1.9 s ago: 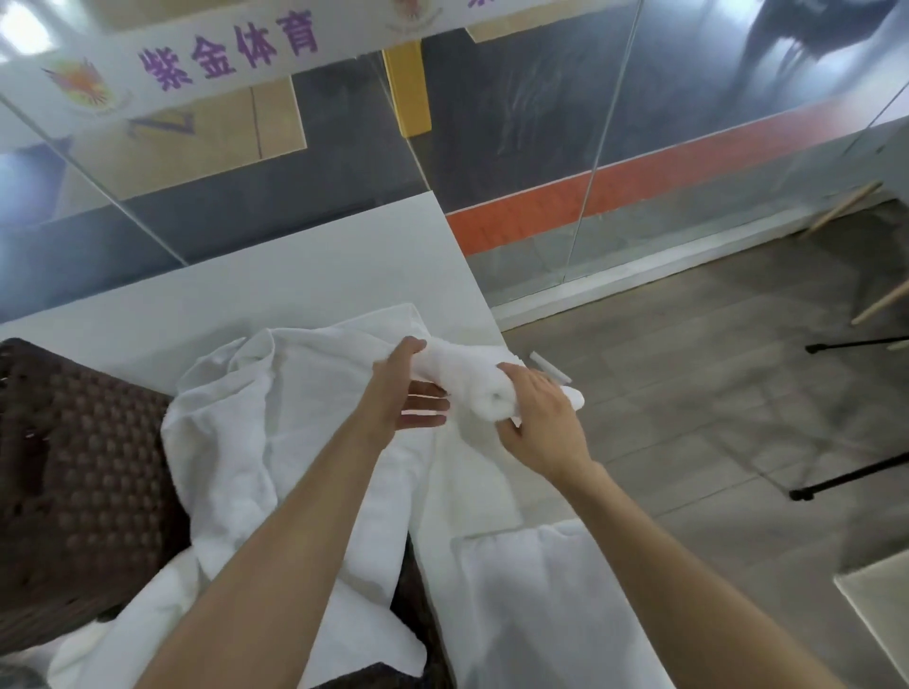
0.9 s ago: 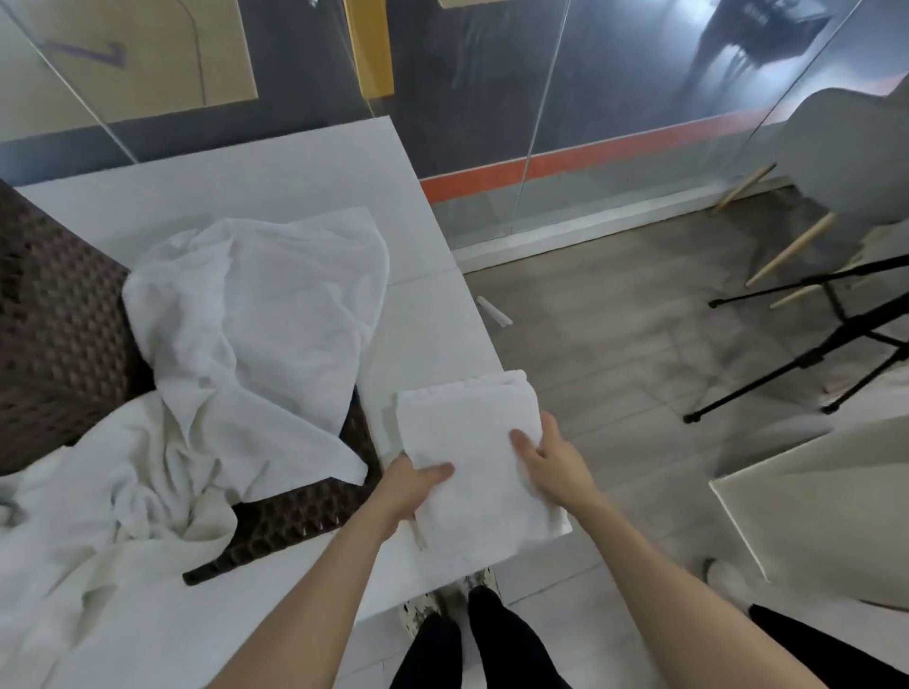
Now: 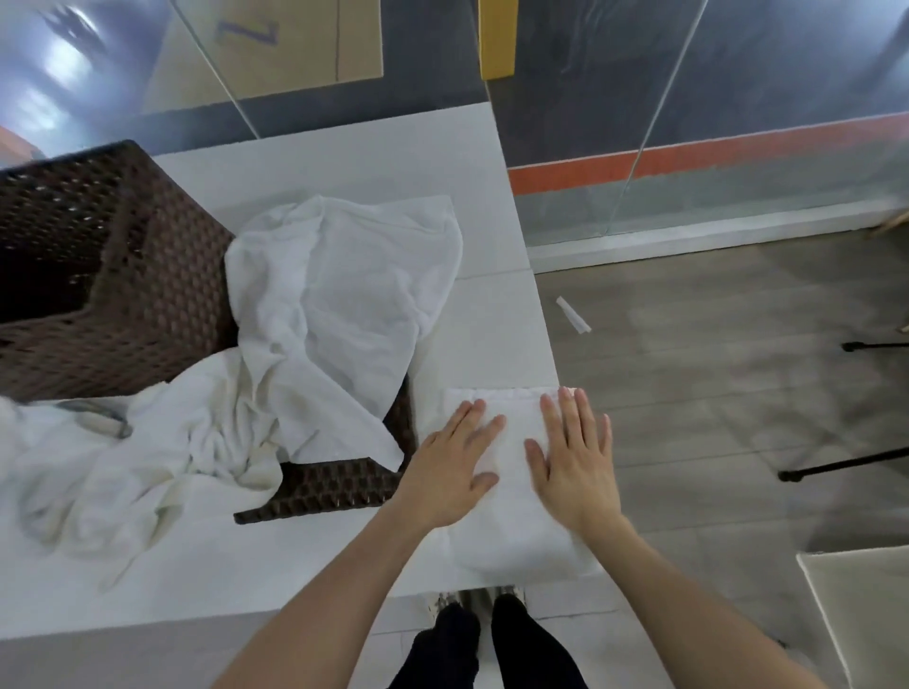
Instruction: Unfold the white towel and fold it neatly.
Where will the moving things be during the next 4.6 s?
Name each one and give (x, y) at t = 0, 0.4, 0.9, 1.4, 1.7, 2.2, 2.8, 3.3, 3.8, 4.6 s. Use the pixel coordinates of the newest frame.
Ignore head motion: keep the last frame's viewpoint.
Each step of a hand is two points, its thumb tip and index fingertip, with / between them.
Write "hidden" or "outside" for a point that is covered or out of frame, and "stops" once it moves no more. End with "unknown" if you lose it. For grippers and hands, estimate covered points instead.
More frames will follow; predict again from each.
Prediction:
white towel with blue tag: (372, 291) (372, 291) (373, 287) (384, 308) (371, 274) (402, 177) (391, 217) (393, 132) (386, 6) (425, 319)
small white towel with label: (291, 369) (286, 378) (246, 353) (235, 362) (219, 370) (226, 293) stops
off-white towel: (178, 455) (178, 455) (178, 455) (196, 474) (156, 459) (235, 443) stops
left hand: (495, 467)/(496, 413) (303, 425)/(309, 402) (313, 399)/(301, 344) (192, 473)/(220, 435) (248, 443)/(274, 388) (227, 155)/(243, 154) (159, 20)/(147, 17) outside outside (265, 338)/(254, 346)
right hand: (536, 442)/(553, 400) (389, 419)/(397, 417) (278, 364)/(292, 377) (372, 440)/(372, 425) (346, 289)/(349, 291) (191, 1)/(225, 21) (427, 169)/(429, 174) outside outside (546, 314)/(546, 321)

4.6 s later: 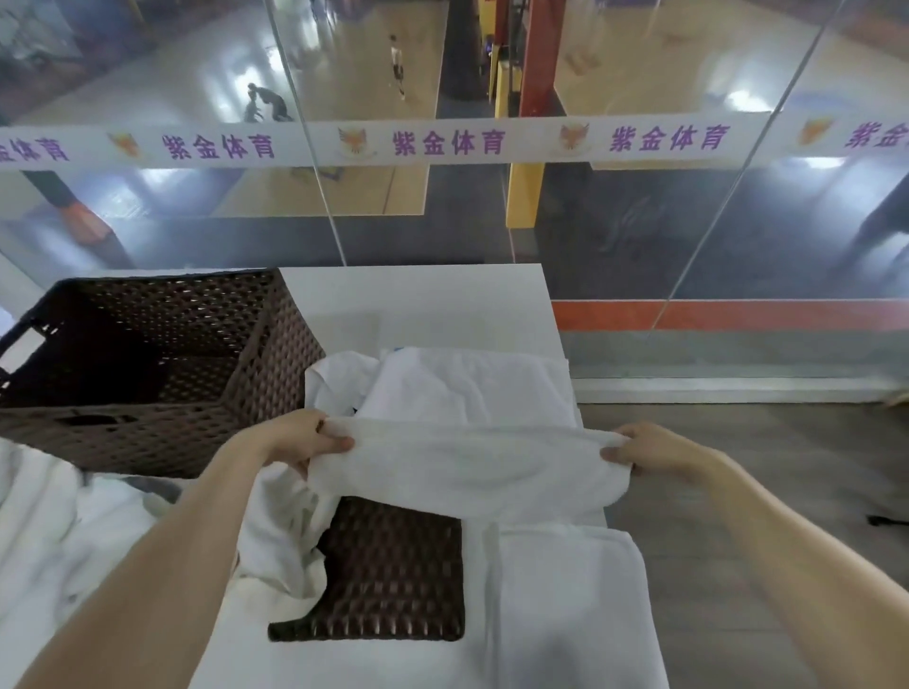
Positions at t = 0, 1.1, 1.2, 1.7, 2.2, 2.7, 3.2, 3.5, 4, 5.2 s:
white towel with blue tag: (476, 440) (466, 403) (464, 399) (478, 324) (484, 311) (495, 400) (496, 438) (495, 416) (496, 446) (490, 430)
left hand: (356, 444)/(341, 449) (368, 415)/(365, 419) (362, 401)/(361, 408) (349, 258)/(343, 232) (350, 236)/(353, 223) (372, 412)/(380, 403) (376, 487)/(381, 474) (371, 446)/(369, 441) (406, 452)/(363, 464) (389, 456)/(369, 451)
right hand: (608, 456)/(607, 463) (546, 457)/(571, 446) (546, 458)/(572, 447) (628, 290)/(634, 276) (642, 273)/(647, 252) (647, 456)/(634, 435) (630, 505)/(618, 489) (642, 460)/(620, 449) (601, 475)/(615, 507) (602, 473)/(618, 473)

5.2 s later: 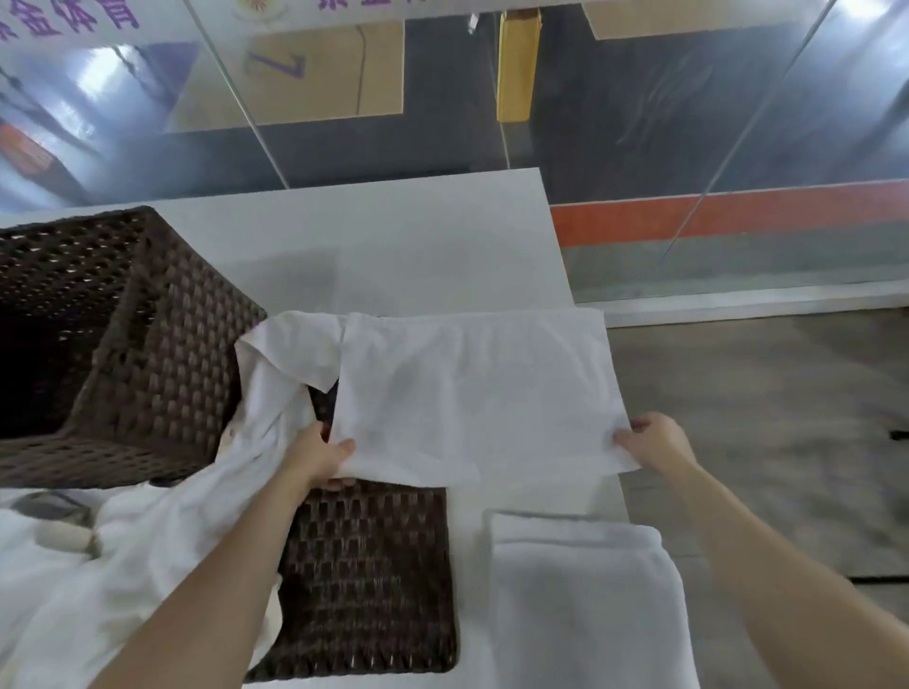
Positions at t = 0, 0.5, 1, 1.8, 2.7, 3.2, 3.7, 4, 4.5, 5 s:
white towel with blue tag: (480, 398) (473, 395) (553, 393) (570, 415) (563, 394) (542, 400) (533, 401) (532, 403) (587, 387) (596, 638)
left hand: (357, 440)/(334, 431) (387, 368)/(376, 356) (530, 409)/(498, 407) (494, 459)/(517, 448) (490, 368)/(480, 399) (463, 369)/(451, 390) (501, 356)/(457, 365) (476, 354)/(453, 362) (570, 318)/(552, 296) (491, 511)/(498, 483)
right hand: (620, 443)/(638, 439) (533, 447)/(539, 391) (596, 379)/(614, 414) (644, 440)/(630, 419) (601, 436)/(600, 411) (585, 384)/(606, 385) (546, 403)/(542, 367) (548, 406)/(544, 370) (580, 399)/(554, 355) (599, 546)/(583, 512)

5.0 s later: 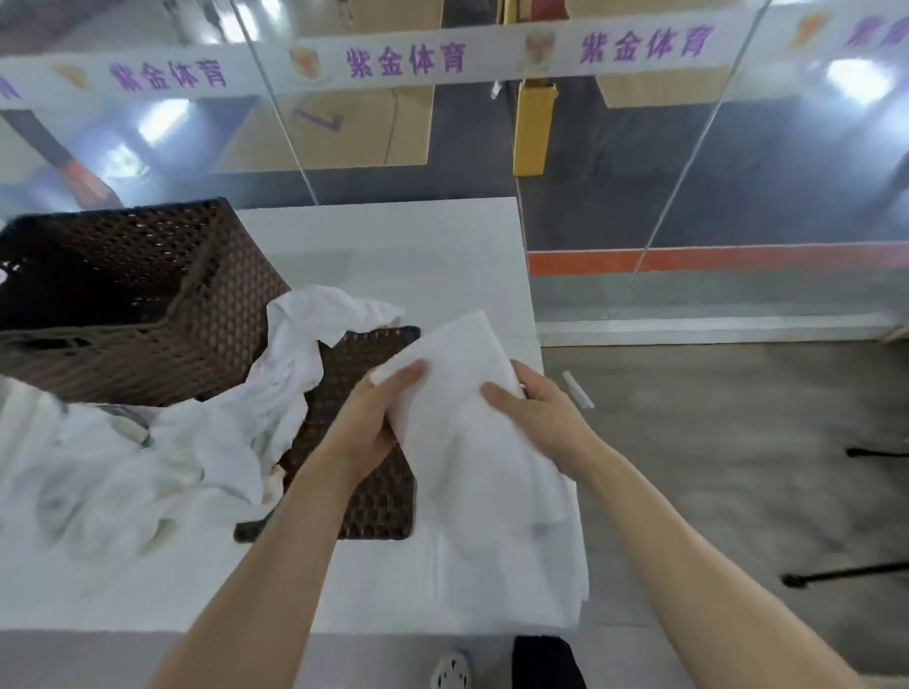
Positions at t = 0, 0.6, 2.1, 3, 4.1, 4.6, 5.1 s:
white towel with blue tag: (476, 433) (508, 535) (498, 503) stops
small white towel with label: (277, 384) (277, 384) (277, 384) (344, 323) (360, 264) (361, 108) (377, 176)
left hand: (421, 362)/(433, 361) (482, 463)/(457, 465) (275, 489)/(269, 477) (296, 281)/(309, 263) (261, 159)/(269, 174) outside (245, 161)/(259, 160)
right hand: (484, 385)/(481, 373) (549, 492)/(545, 488) (400, 453)/(406, 446) (319, 346)/(365, 310) (412, 194)/(414, 211) outside (462, 193)/(457, 184)

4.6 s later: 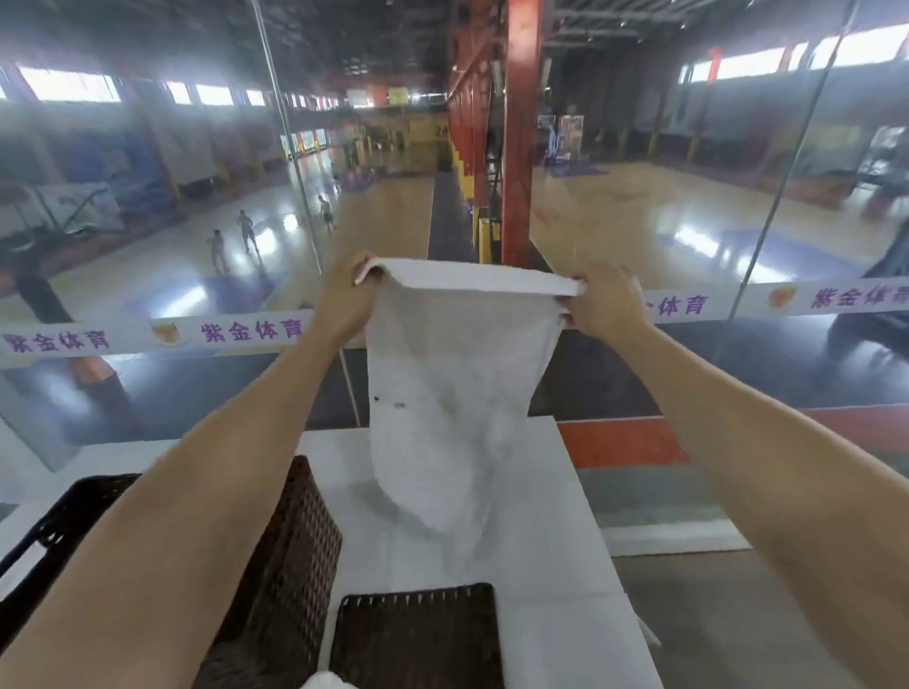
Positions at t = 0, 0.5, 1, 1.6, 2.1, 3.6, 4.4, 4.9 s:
small white towel with label: (457, 384) (471, 443) (474, 645) (486, 593) (482, 603) (464, 673) (471, 664) (460, 663)
left hand: (375, 274)/(382, 280) (370, 453)/(382, 450) outside (383, 485)/(373, 465) (384, 677)/(367, 666) (380, 603)/(362, 635) (400, 656)/(346, 648) (396, 670)/(341, 666)
right hand: (567, 301)/(568, 299) (577, 476)/(571, 467) outside (597, 545)/(613, 536) outside (563, 650)/(565, 653) (556, 623)/(560, 617) outside/(508, 630)

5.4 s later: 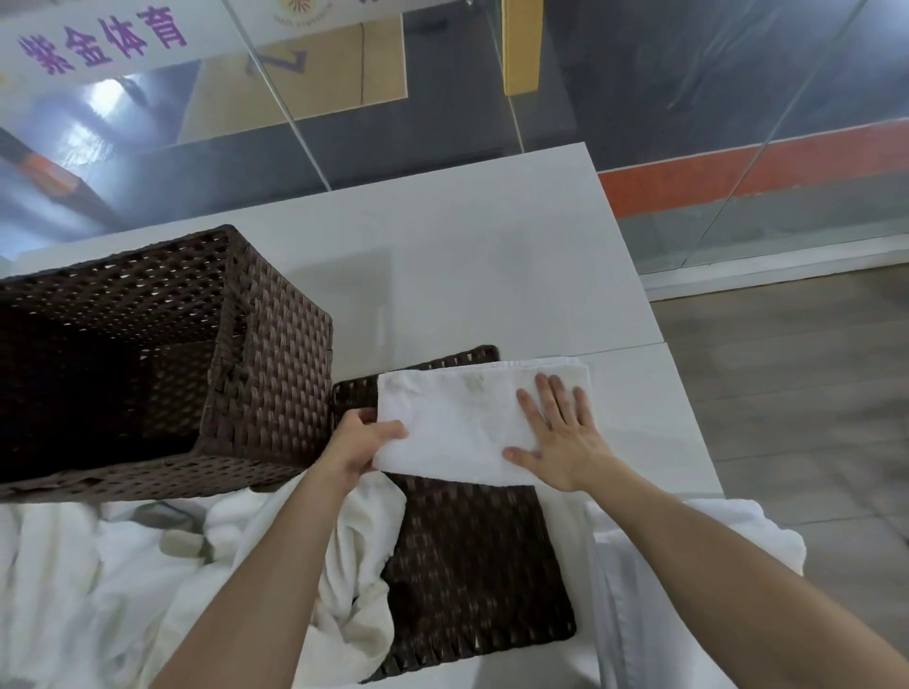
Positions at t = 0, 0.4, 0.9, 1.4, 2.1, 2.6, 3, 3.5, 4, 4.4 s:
small white towel with label: (476, 422) (526, 412) (539, 416) (543, 408) (525, 484) (643, 601) (647, 527) (627, 413) (632, 399) (632, 399)
off-white towel: (341, 575) (341, 575) (341, 575) (341, 575) (341, 575) (341, 575) (341, 575) (341, 575) (341, 575) (303, 578)
left hand: (409, 430)/(378, 417) (544, 428)/(536, 400) (515, 432)/(481, 436) (543, 418)/(533, 417) (465, 528)/(456, 419) (615, 640)/(600, 558) (634, 537)/(609, 495) (598, 477)/(548, 436) (465, 552)/(460, 525) (265, 614)/(226, 588)
right hand: (507, 445)/(526, 386) (572, 356)/(563, 393) (581, 417)/(607, 401) (544, 481)/(562, 408) (540, 436)/(538, 421) (792, 674)/(721, 566) (753, 487)/(705, 476) (665, 423)/(692, 359) (607, 441)/(598, 423) (393, 612)/(400, 565)

